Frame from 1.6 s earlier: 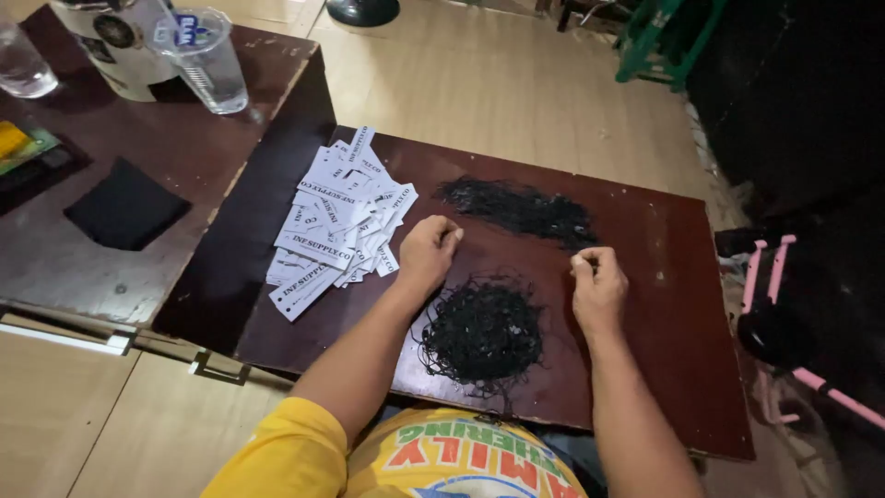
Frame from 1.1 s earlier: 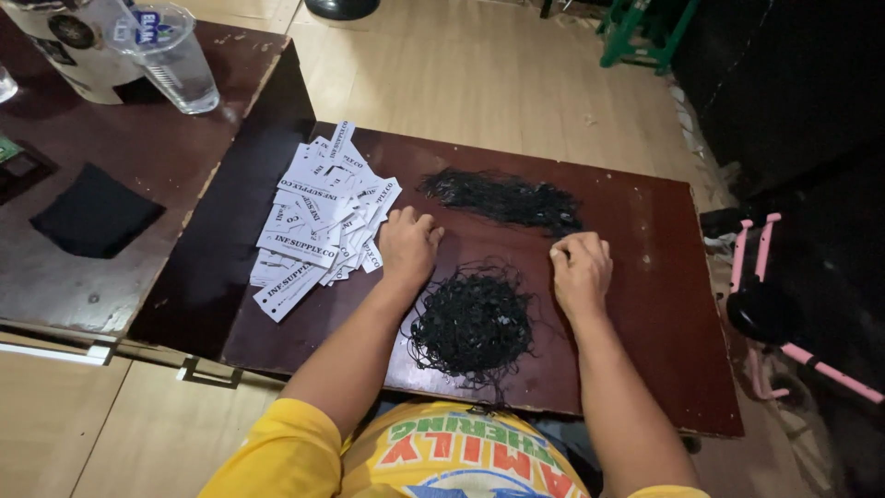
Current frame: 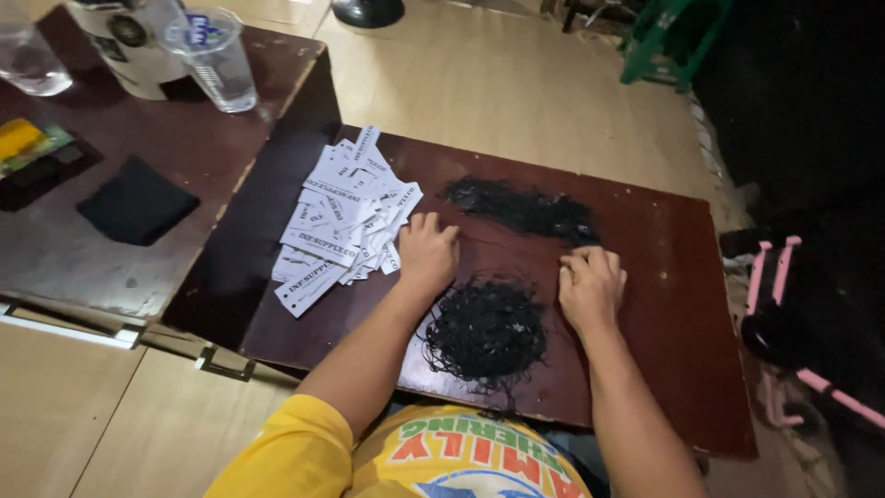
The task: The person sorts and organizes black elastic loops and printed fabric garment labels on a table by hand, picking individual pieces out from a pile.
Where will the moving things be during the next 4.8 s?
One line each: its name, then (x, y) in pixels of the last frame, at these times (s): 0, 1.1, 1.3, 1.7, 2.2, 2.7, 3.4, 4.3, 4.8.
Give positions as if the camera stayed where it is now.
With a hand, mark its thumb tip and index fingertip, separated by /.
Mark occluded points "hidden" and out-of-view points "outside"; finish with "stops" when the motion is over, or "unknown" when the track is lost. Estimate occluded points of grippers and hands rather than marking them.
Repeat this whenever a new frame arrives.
tangled pile of black elastic loops: (484, 332) (484, 332) (484, 332) (488, 324) (481, 318) (475, 302) (472, 299) (466, 282) (480, 306)
left hand: (456, 244)/(455, 235) (477, 249)/(483, 234) (506, 272)/(490, 269) (511, 323)/(511, 286) (505, 304)/(499, 276) (507, 371)/(523, 305) (511, 360)/(513, 301) (501, 325)/(505, 285) (505, 285)/(502, 251)
right hand: (563, 271)/(564, 263) (553, 270)/(548, 256) (537, 280)/(531, 269) (542, 279)/(536, 272) (511, 293)/(507, 282) (522, 287)/(515, 279) (530, 278)/(524, 271) (525, 368)/(513, 339) (538, 312)/(544, 321)

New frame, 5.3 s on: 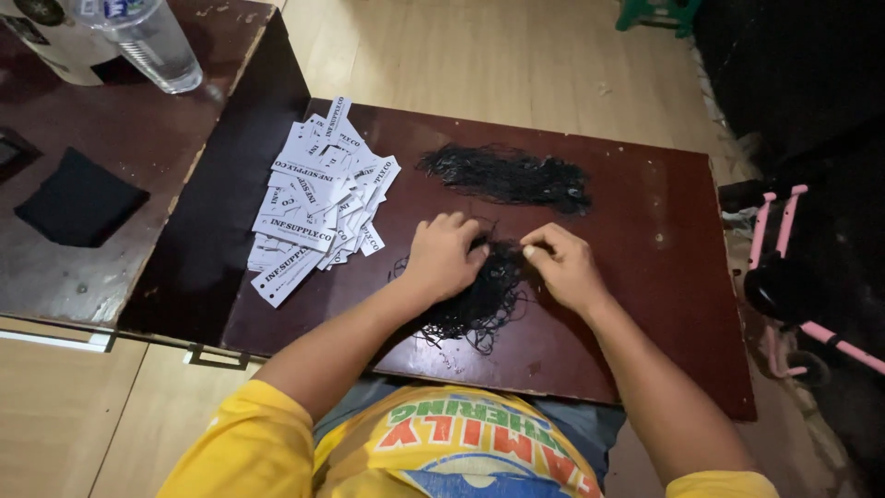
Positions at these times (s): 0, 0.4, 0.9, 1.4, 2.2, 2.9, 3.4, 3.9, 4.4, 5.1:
single black elastic loop: hidden hidden hidden hidden (509, 241) (506, 243) (522, 246) (512, 237) (518, 233) (532, 235)
left hand: (487, 254)/(476, 237) (487, 243)/(496, 215) (510, 254)/(510, 223) (506, 257)/(491, 249) (504, 242)/(499, 240) (498, 239)/(496, 245) (517, 263)/(521, 251) (492, 230)/(492, 237) (491, 225)/(489, 193) (493, 239)/(501, 239)
right hand: (529, 251)/(523, 244) (501, 253)/(510, 257) (513, 245)/(516, 246) (513, 243)/(510, 246) (518, 246)/(519, 235) (509, 243)/(511, 246) (527, 234)/(523, 229) (537, 229)/(534, 227) (543, 230)/(544, 228) (576, 215)/(574, 216)

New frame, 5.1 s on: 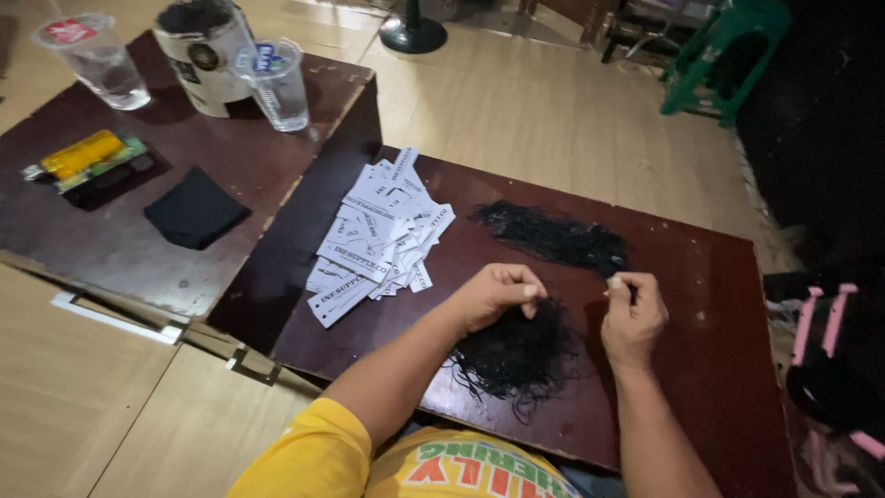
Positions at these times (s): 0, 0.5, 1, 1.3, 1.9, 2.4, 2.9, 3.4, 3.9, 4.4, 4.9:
single black elastic loop: (575, 292) (571, 288) (540, 299) (561, 298) (569, 304) (582, 279) (575, 269) (566, 276) (581, 273) (565, 265) (550, 262)
left hand: (538, 291)/(545, 292) (533, 284)/(532, 281) (535, 294)/(535, 271) (545, 295)/(550, 273) (563, 327)/(573, 291) (529, 275)/(528, 279) (512, 259)/(507, 265) (524, 277)/(518, 256) (549, 277)/(554, 260) (521, 254)/(518, 251) (497, 261)/(488, 253)
right hand: (620, 279)/(617, 280) (620, 280)/(616, 282) (550, 306)/(549, 303) (576, 290)/(576, 290) (572, 290)/(573, 292) (649, 278)/(651, 278) (653, 281)/(654, 280) (618, 280)/(617, 281) (611, 278)/(612, 280) (619, 276)/(621, 277) (601, 284)/(606, 282)

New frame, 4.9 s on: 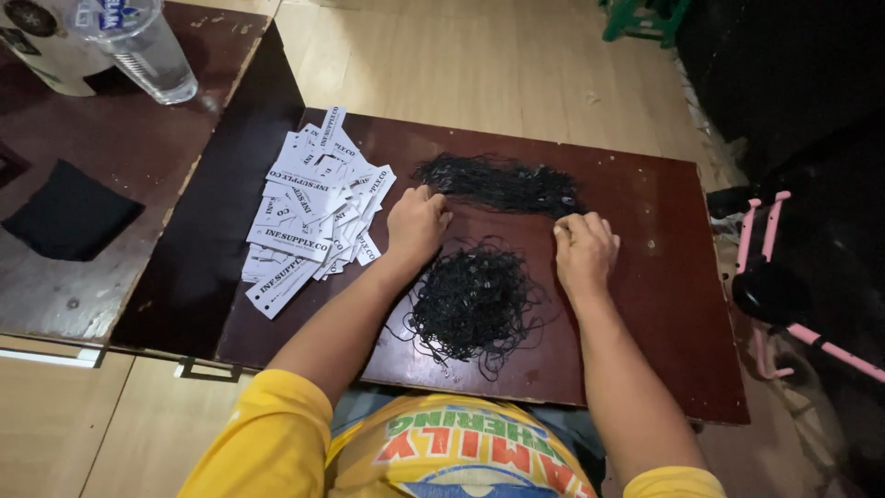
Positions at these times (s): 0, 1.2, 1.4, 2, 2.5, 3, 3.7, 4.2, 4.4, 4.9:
tangled pile of black elastic loops: (469, 300) (469, 300) (469, 300) (469, 300) (473, 302) (454, 282) (463, 284) (466, 299) stops
single black elastic loop: hidden hidden hidden hidden hidden (516, 266) (515, 258) (521, 256) (533, 245) (529, 236)
left hand: (449, 220)/(438, 213) (444, 227)/(445, 216) (443, 226)/(444, 217) (473, 245)/(474, 222) (495, 329)/(510, 260) (468, 275)/(459, 248) (498, 280)/(484, 222) (513, 275)/(514, 268) (499, 259)/(504, 260) (460, 212)/(468, 222)
right hand: (555, 230)/(560, 227) (575, 240)/(562, 234) (571, 244)/(557, 238) (539, 244)/(520, 232) (551, 237)/(539, 230) (532, 270)/(526, 261) (525, 258)/(528, 256) (530, 242)/(528, 243) (580, 223)/(579, 223) (596, 222)/(596, 217)

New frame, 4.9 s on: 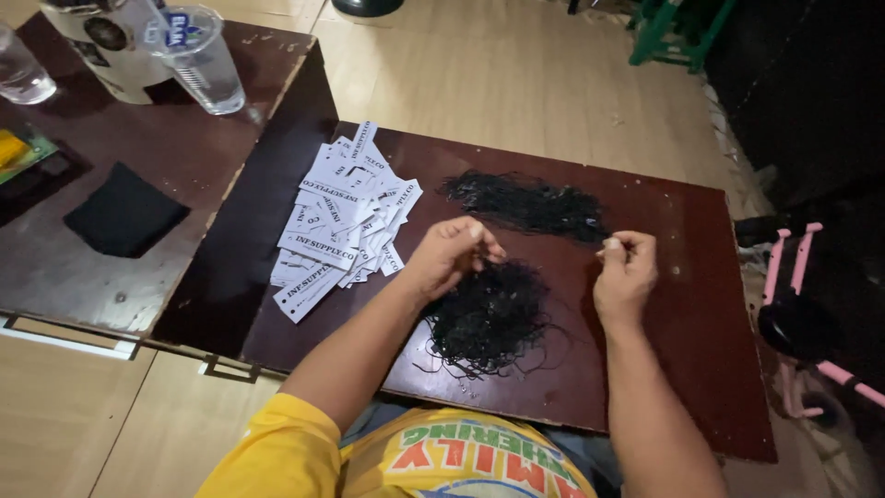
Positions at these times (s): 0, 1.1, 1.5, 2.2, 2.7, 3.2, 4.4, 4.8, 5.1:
single black elastic loop: (550, 255) (532, 237) (528, 240) (534, 259) (526, 232) (520, 238) (521, 238) (522, 234) (528, 237)
left hand: (483, 228)/(490, 238) (486, 243)/(479, 242) (470, 231)/(471, 233) (531, 289)/(539, 248) (469, 228)/(463, 226) (463, 234)/(454, 227) (470, 248)/(467, 224) (473, 248)/(469, 217) (489, 252)/(495, 229)
right hand: (618, 244)/(618, 239) (580, 256)/(581, 250) (585, 254)/(586, 250) (535, 262)/(534, 261) (584, 248)/(587, 245) (580, 255)/(580, 249) (587, 264)/(576, 255) (586, 262)/(579, 250) (573, 265)/(569, 255)

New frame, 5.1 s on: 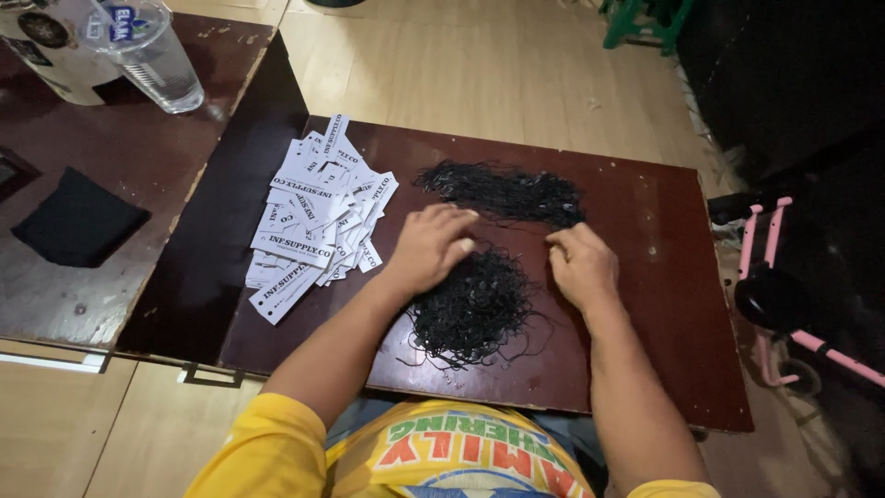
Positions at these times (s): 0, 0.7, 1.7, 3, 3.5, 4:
single black elastic loop: hidden hidden (490, 270) (506, 258) (506, 257) (528, 256)
left hand: (470, 243)/(475, 219) (467, 235)/(476, 219) (468, 231)/(475, 221) (494, 264)/(502, 256) (485, 248)/(495, 229) (496, 254)/(496, 257)
right hand: (555, 251)/(550, 241) (562, 240)/(554, 227) (495, 272)/(490, 269) (518, 250)/(511, 250) (520, 260)/(520, 251) (572, 231)/(569, 233)

